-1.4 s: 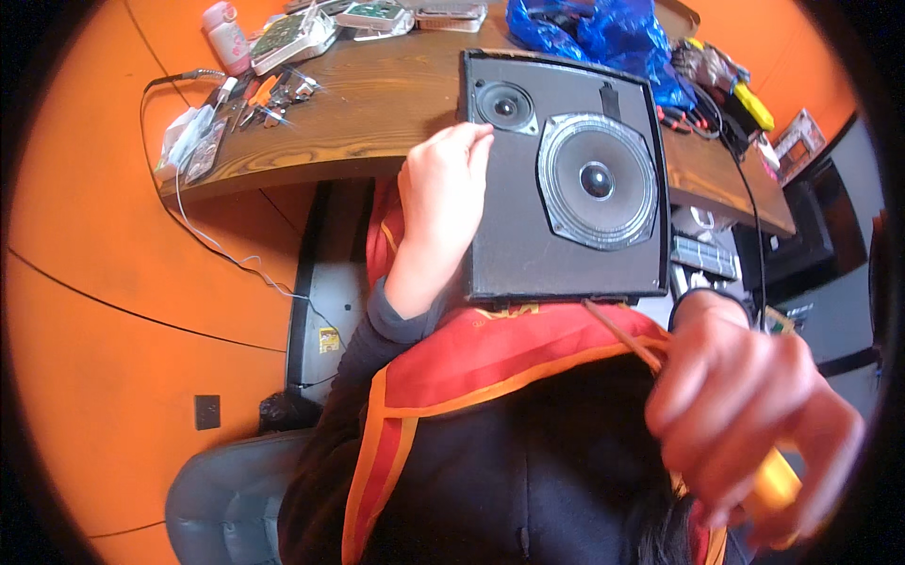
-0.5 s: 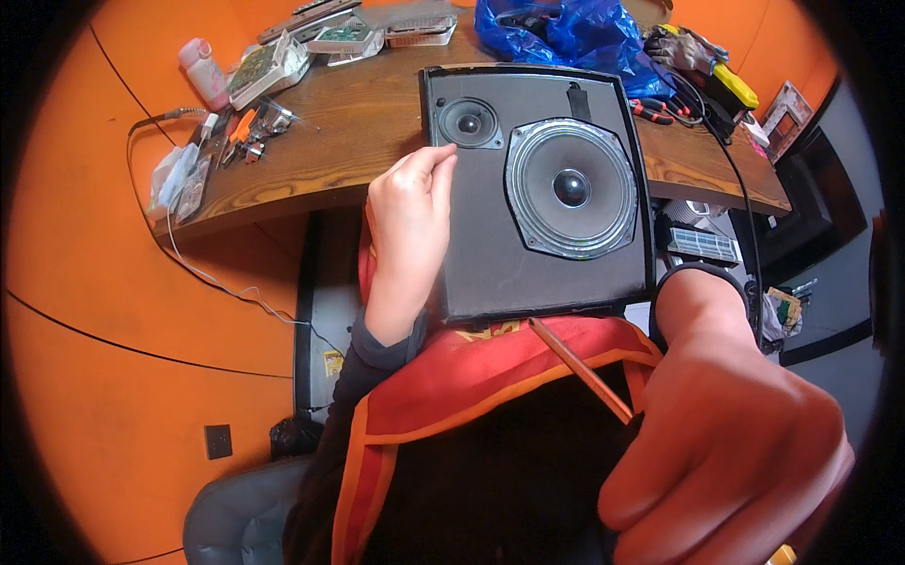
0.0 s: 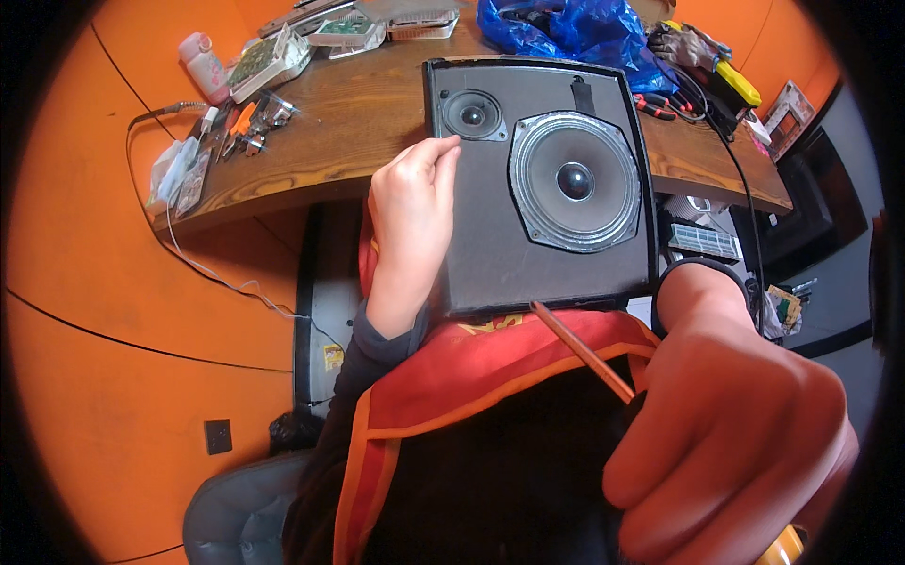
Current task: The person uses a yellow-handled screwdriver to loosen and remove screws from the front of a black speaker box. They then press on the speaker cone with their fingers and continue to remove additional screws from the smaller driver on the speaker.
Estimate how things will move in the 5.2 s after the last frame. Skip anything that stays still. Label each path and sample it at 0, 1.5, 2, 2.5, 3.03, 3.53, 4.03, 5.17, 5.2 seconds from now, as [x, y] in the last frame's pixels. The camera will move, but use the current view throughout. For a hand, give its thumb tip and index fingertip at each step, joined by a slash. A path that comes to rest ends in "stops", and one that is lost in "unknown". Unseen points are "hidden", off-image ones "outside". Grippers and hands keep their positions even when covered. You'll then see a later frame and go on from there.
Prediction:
yellow-handled screwdriver: [679, 445] [505, 1] [492, 10] [460, 18] [459, 23] [465, 22] [454, 23] [460, 25] [462, 25]

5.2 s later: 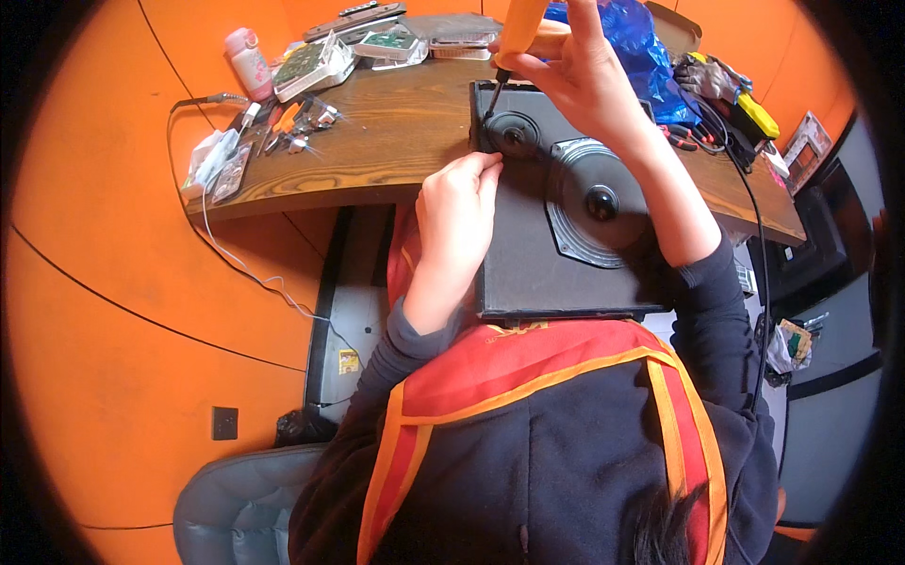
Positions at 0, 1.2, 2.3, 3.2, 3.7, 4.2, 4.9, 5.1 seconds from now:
yellow-handled screwdriver: [511, 52] [511, 54] [505, 50] [733, 82] [707, 148] [656, 172] [642, 170] [652, 167]
left hand: [493, 164]/[491, 156] [496, 167]/[492, 160] [494, 166]/[492, 162] [436, 148]/[469, 136] [506, 166]/[556, 153] [485, 164]/[542, 144] [500, 168]/[556, 157] [516, 172]/[560, 155]
right hand: [516, 62]/outside [512, 58]/outside [504, 65]/outside [751, 75]/[799, 64] [718, 141]/[796, 133] [662, 174]/[763, 128] [636, 169]/[738, 131] [651, 164]/[751, 136]

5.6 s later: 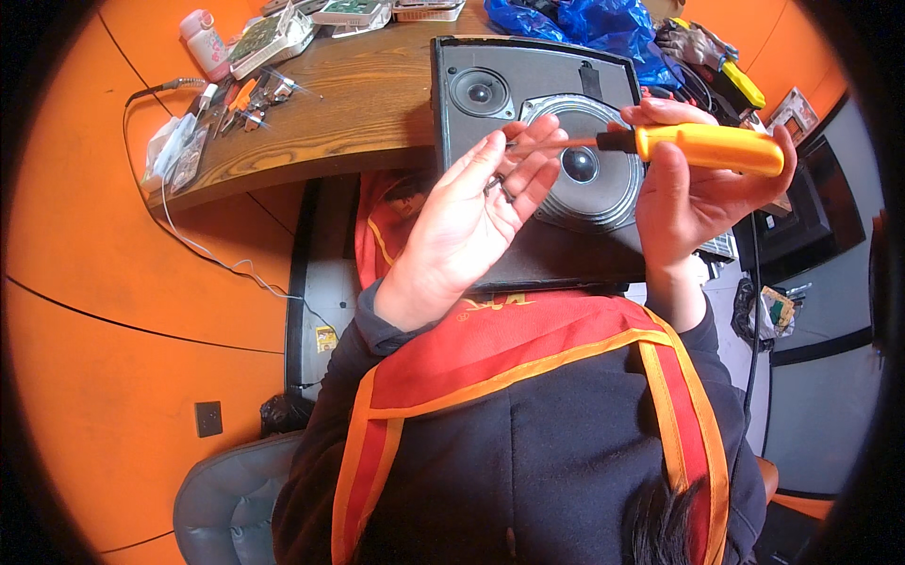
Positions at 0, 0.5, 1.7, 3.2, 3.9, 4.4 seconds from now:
yellow-handled screwdriver: [651, 143] [682, 137] [675, 136] [608, 57] [596, 57] [591, 59]
small black screw: [508, 144] [519, 145] [530, 153] [527, 106] stops
left hand: [484, 133]/[520, 120] [498, 137]/[537, 132] [509, 149]/[528, 142] [495, 142]/[535, 133] [494, 143]/[537, 134] [493, 144]/[529, 132]
right hand: [665, 141]/[773, 120] [720, 144]/[799, 117] [687, 137]/[795, 101] [603, 69]/[696, 19] [594, 73]/[671, 8] [590, 71]/[662, 2]

